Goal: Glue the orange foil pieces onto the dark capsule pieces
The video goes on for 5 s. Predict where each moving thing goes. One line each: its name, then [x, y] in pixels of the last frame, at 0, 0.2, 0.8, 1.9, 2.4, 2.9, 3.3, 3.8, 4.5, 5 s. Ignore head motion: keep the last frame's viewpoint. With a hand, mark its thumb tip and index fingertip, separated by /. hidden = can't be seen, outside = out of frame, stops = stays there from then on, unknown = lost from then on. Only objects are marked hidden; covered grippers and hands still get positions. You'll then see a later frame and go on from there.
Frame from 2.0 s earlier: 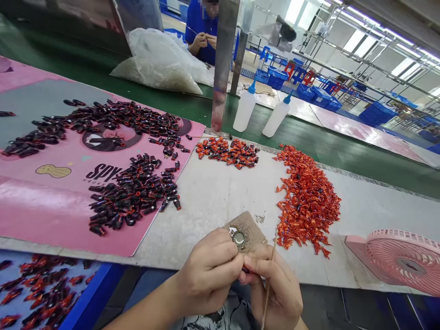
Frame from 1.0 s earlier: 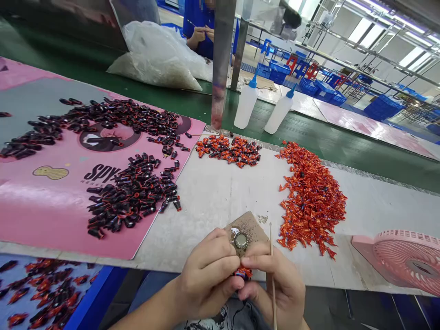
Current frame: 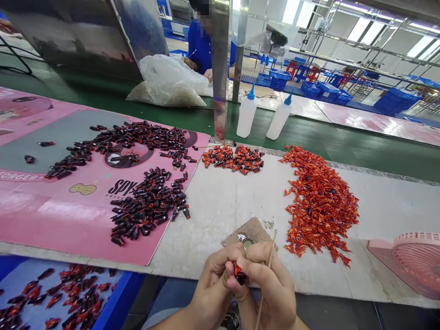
wooden glue stick with purple end: [265, 284] [293, 268] [311, 270] [282, 273] [277, 271] [275, 274] [273, 273] [285, 281] [282, 273] [275, 283]
dark capsule with orange foil attached: [239, 272] [238, 215] [232, 181] stops
dark capsule piece: hidden hidden hidden [224, 244] [229, 248] [230, 249] [231, 251] [230, 247] [230, 248] [233, 251]
left hand: [234, 268]/[237, 285] [238, 212]/[238, 221] [200, 181]/[206, 168] [223, 244]/[224, 237] [229, 247]/[231, 241] [230, 249]/[232, 242] [232, 252]/[234, 243] [231, 246]/[232, 240] [232, 247]/[233, 242] [235, 253]/[236, 245]
right hand: [236, 273]/[231, 265] [268, 258]/[274, 226] [298, 248]/[293, 237] [264, 246]/[260, 266] [258, 255]/[250, 272] [255, 253]/[248, 270] [254, 252]/[246, 269] [263, 254]/[257, 272] [264, 249]/[258, 268] [255, 256]/[247, 276]

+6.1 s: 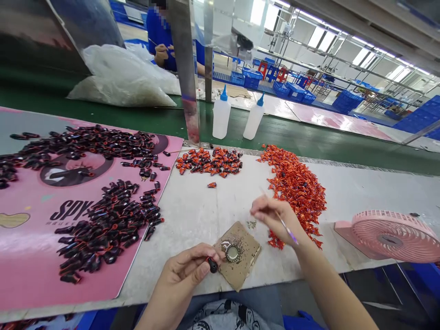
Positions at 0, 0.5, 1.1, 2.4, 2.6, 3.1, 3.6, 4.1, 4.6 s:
wooden glue stick with purple end: [282, 221] [275, 280] [256, 284] [257, 278] [254, 280] [255, 281] [256, 272] stops
dark capsule piece: [212, 265] [229, 278] [219, 269] [222, 273] [222, 271] [222, 275] [225, 272] [232, 269] [231, 269]
orange foil piece: hidden [243, 259] [223, 271] [225, 271] [225, 269] [226, 277] [228, 270] [233, 266] [233, 267]
left hand: [210, 263]/[213, 258] [228, 276]/[230, 267] [221, 272]/[222, 264] [220, 267]/[223, 265] [221, 265]/[224, 263] [226, 271]/[228, 273] [226, 276]/[227, 264] [227, 276]/[232, 267] [218, 271]/[227, 271]
right hand: [251, 212]/[250, 217] [242, 266]/[240, 253] [225, 276]/[218, 266] [220, 293]/[222, 255] [221, 282]/[220, 259] [226, 283]/[220, 273] [230, 279]/[223, 262] [233, 270]/[227, 260] [231, 270]/[224, 263]

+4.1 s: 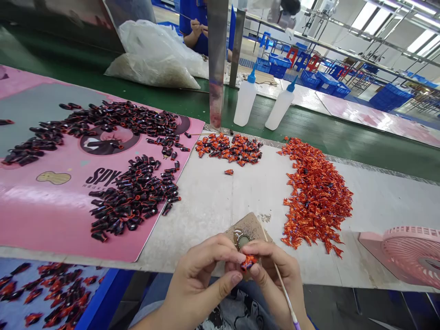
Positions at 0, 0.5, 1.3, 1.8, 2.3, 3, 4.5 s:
wooden glue stick with purple end: [278, 273] [277, 276] [275, 217] [280, 279] [282, 283] [289, 263] [285, 259]
dark capsule piece: [247, 263] [246, 262] [260, 167] stops
orange foil piece: [250, 260] [248, 260] [260, 167] stops
dark capsule piece: hidden hidden hidden [204, 242] [229, 251] [229, 240] [230, 241]
left hand: [244, 271]/[251, 263] [234, 263]/[243, 265] [166, 210]/[177, 200] [207, 239]/[209, 242] [233, 256]/[233, 251] [230, 240]/[232, 233] [233, 240]/[231, 232]
right hand: [250, 265]/[244, 253] [246, 264]/[241, 255] [261, 205]/[258, 185] [268, 256]/[261, 274] [264, 260]/[259, 276] [269, 251]/[265, 269] [250, 243]/[250, 259]

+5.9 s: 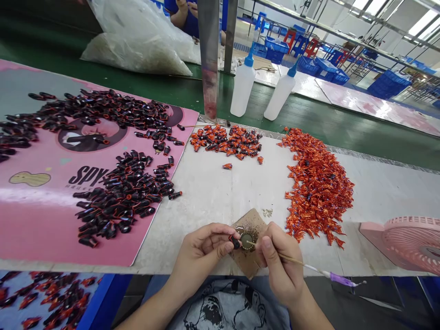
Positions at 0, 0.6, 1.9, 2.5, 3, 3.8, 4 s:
wooden glue stick with purple end: [299, 263] [300, 268] [309, 228] [300, 294] [296, 297] [286, 300] [289, 308]
dark capsule piece: [235, 243] [237, 246] [234, 249] [243, 281] [250, 274] [250, 278] [250, 286]
orange foil piece: hidden hidden [278, 208] [257, 270] [254, 275] [255, 279] [256, 286]
left hand: [238, 243]/[234, 234] [243, 249]/[237, 238] [235, 247]/[231, 244] [248, 282]/[245, 270] [256, 276]/[253, 271] [252, 276]/[254, 279] [251, 278]/[256, 288]
right hand: [262, 236]/[261, 261] [269, 242]/[258, 266] [279, 210]/[281, 214] [269, 273]/[256, 265] [259, 285]/[251, 270] [255, 282]/[246, 270] [258, 288]/[248, 276]

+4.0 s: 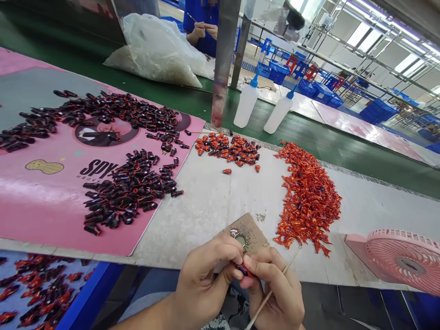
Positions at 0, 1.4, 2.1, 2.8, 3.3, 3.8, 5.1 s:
wooden glue stick with purple end: [273, 289] [278, 283] [324, 265] [298, 266] [273, 257] [275, 258] [279, 258]
dark capsule piece: [242, 270] [254, 292] [247, 210] [244, 172] stops
orange foil piece: [247, 270] [262, 289] [250, 208] [245, 172] stops
dark capsule piece: [177, 193] [177, 193] hidden hidden [228, 237] [233, 235] [232, 241]
left hand: [243, 262]/[247, 273] [253, 300]/[264, 307] [249, 165]/[243, 171] [187, 193]/[195, 196] [231, 235]/[231, 230] [234, 235]/[236, 233] [232, 238]/[236, 237]
right hand: [248, 274]/[240, 262] [263, 310]/[260, 307] [346, 298]/[307, 240] [285, 242]/[282, 240] [257, 248]/[246, 251] [259, 249]/[249, 257] [260, 249]/[243, 253]

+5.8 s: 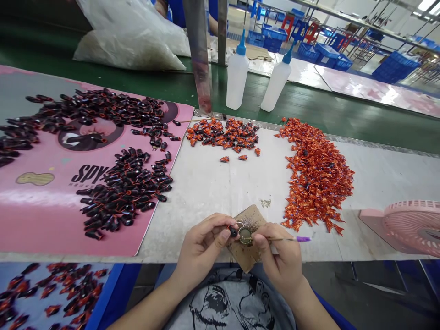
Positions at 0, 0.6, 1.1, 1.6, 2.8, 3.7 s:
wooden glue stick with purple end: [278, 239] [289, 244] [292, 245] [288, 244] [288, 242] [361, 234]
right hand: [259, 233]/[252, 243] [265, 238]/[251, 242] [267, 239]/[251, 241] [264, 237]/[248, 238] [263, 235]/[247, 237] [340, 215]/[332, 212]

